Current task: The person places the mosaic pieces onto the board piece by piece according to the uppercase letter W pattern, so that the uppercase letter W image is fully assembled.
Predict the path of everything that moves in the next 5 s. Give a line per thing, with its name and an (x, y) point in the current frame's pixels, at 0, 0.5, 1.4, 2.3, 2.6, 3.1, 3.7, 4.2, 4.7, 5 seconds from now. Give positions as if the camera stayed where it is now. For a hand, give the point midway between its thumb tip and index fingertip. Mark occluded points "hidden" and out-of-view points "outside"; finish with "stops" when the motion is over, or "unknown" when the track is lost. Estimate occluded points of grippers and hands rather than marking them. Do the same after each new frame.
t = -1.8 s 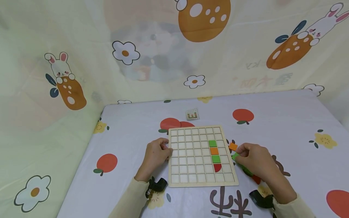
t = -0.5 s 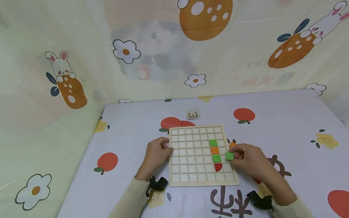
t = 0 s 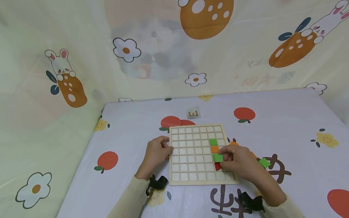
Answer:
green square tile: (219, 158) (211, 162) (210, 165) stops
right hand: (224, 158) (216, 162) (214, 165) (214, 166) (214, 166) (229, 151) (239, 146) stops

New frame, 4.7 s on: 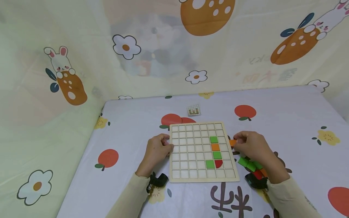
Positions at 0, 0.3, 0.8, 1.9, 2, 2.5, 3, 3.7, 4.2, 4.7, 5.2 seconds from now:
orange square tile: (233, 143) (234, 144) (235, 144) (235, 147) (232, 146) (217, 146) (207, 147) (201, 147) stops
right hand: (238, 142) (238, 144) (238, 145) (238, 147) (236, 147) (222, 147) (213, 148) (207, 148) stops

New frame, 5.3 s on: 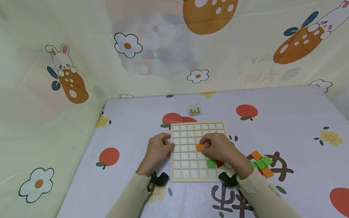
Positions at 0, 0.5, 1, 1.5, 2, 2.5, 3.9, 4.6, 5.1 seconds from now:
green square tile: (245, 161) (245, 161) (245, 161) (245, 161) (245, 161) (245, 161) (243, 161) (241, 159) (238, 156)
right hand: (206, 147) (206, 148) (207, 145) (224, 145) (245, 153) (248, 160) (246, 162) (242, 159) (241, 154)

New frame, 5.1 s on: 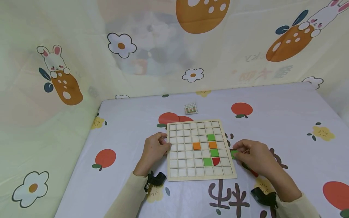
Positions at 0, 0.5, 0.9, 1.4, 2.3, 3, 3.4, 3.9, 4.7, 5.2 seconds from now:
green square tile: (234, 154) (233, 152) (233, 151) (233, 150) (222, 149) (207, 151) (204, 151) (200, 152) stops
right hand: (236, 151) (236, 150) (236, 148) (236, 150) (225, 150) (211, 151) (207, 151) (204, 152) stops

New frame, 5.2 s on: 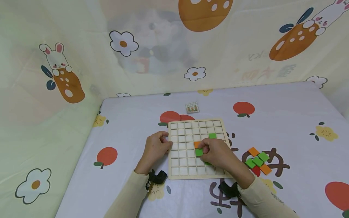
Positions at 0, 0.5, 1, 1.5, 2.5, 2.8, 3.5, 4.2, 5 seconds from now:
orange square tile: (253, 151) (253, 151) (253, 151) (253, 151) (253, 151) (253, 151) (252, 150) (245, 148) (241, 148)
right hand: (205, 153) (205, 153) (205, 151) (210, 147) (250, 144) (254, 148) (253, 149) (250, 148) (245, 149)

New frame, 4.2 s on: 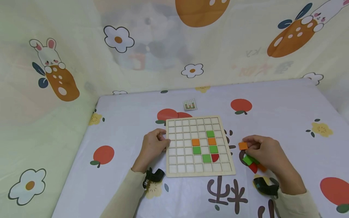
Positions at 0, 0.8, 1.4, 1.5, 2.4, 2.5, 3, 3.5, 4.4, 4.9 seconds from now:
orange square tile: (243, 146) (239, 146) (222, 148) (217, 150) (199, 155) (199, 156) stops
right hand: (248, 145) (243, 147) (227, 149) (222, 150) (205, 155) stops

